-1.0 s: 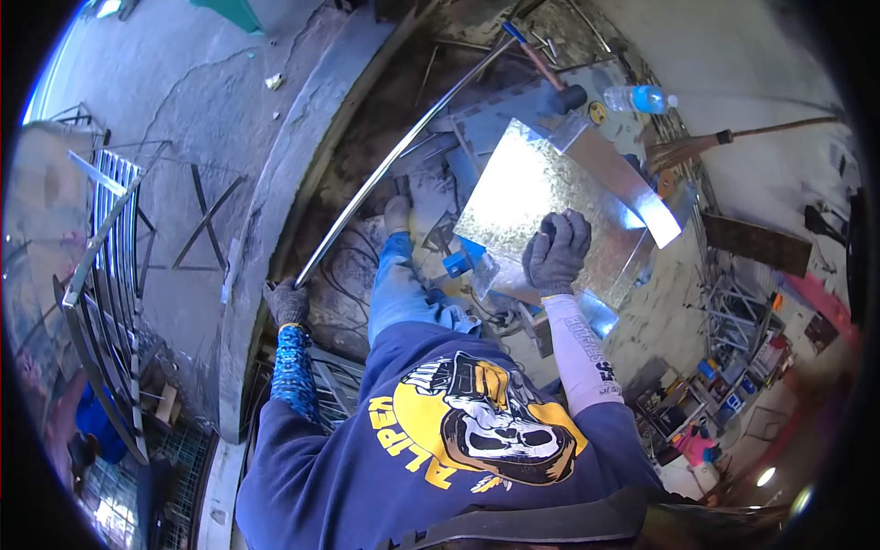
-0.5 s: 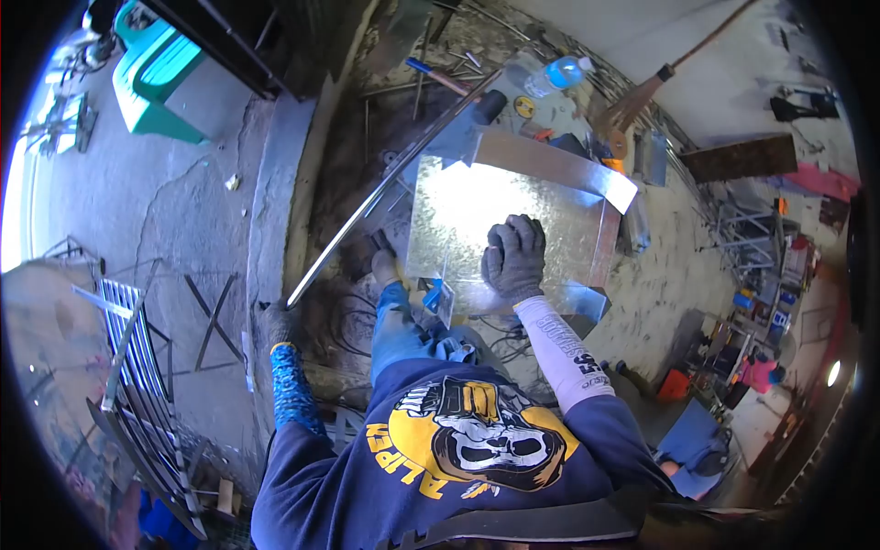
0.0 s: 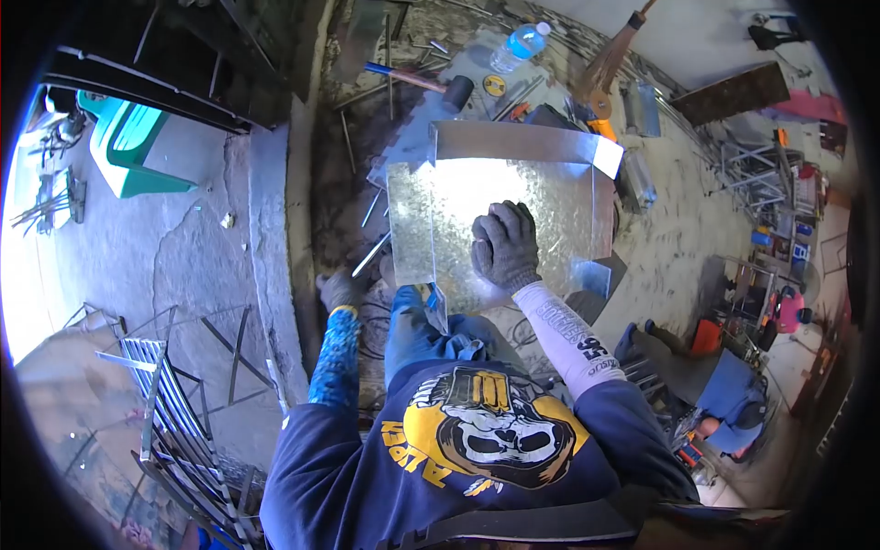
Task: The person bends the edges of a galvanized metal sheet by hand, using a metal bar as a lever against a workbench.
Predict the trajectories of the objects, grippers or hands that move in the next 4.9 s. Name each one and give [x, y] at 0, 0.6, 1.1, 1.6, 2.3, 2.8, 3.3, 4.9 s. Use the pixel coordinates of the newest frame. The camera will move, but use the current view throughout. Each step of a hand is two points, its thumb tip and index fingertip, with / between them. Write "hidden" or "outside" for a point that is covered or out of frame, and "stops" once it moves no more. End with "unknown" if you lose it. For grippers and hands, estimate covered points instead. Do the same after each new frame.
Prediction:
galvanized metal sheet with folded edges: [498, 220] [504, 209] [501, 229] [512, 229] [610, 240] [622, 220] [614, 167] [613, 172]
long shiny metal bar: [377, 250] hidden hidden hidden hidden hidden [378, 217] [378, 217]
steel handle of blue bench vise: hidden hidden hidden hidden hidden [435, 277] [412, 276] [446, 284]
left hand: [366, 273]/[355, 277] [411, 223]/[413, 223] [364, 200]/[376, 202] [409, 235]/[407, 228] [563, 360]/[560, 349] [434, 293]/[429, 289] [381, 257]/[391, 261] [393, 296]/[415, 270]
right hand: [482, 242]/[487, 220] [483, 240]/[488, 219] [486, 241]/[492, 225] [560, 302]/[544, 301] [677, 234]/[679, 219] [709, 210]/[706, 178] [685, 160]/[680, 135] [687, 173]/[692, 128]

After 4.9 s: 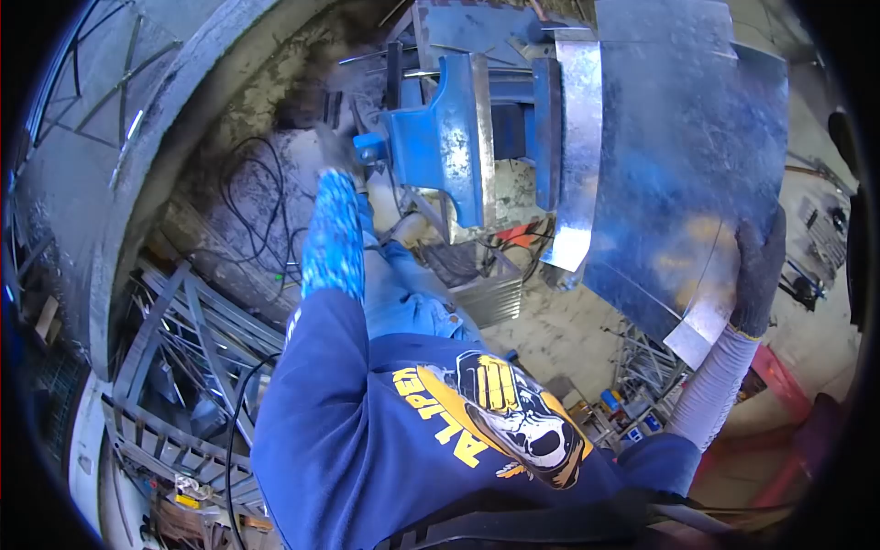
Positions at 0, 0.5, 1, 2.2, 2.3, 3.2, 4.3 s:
steel handle of blue bench vise: [377, 158] [388, 181] [389, 223] [392, 172] [364, 87] [407, 226] [377, 83]
left hand: [319, 118]/[362, 117] [367, 172]/[364, 184] [384, 174]/[414, 189] [375, 134]/[382, 126] [364, 95]/[370, 88] [356, 133]/[414, 176] [328, 69]/[389, 73]

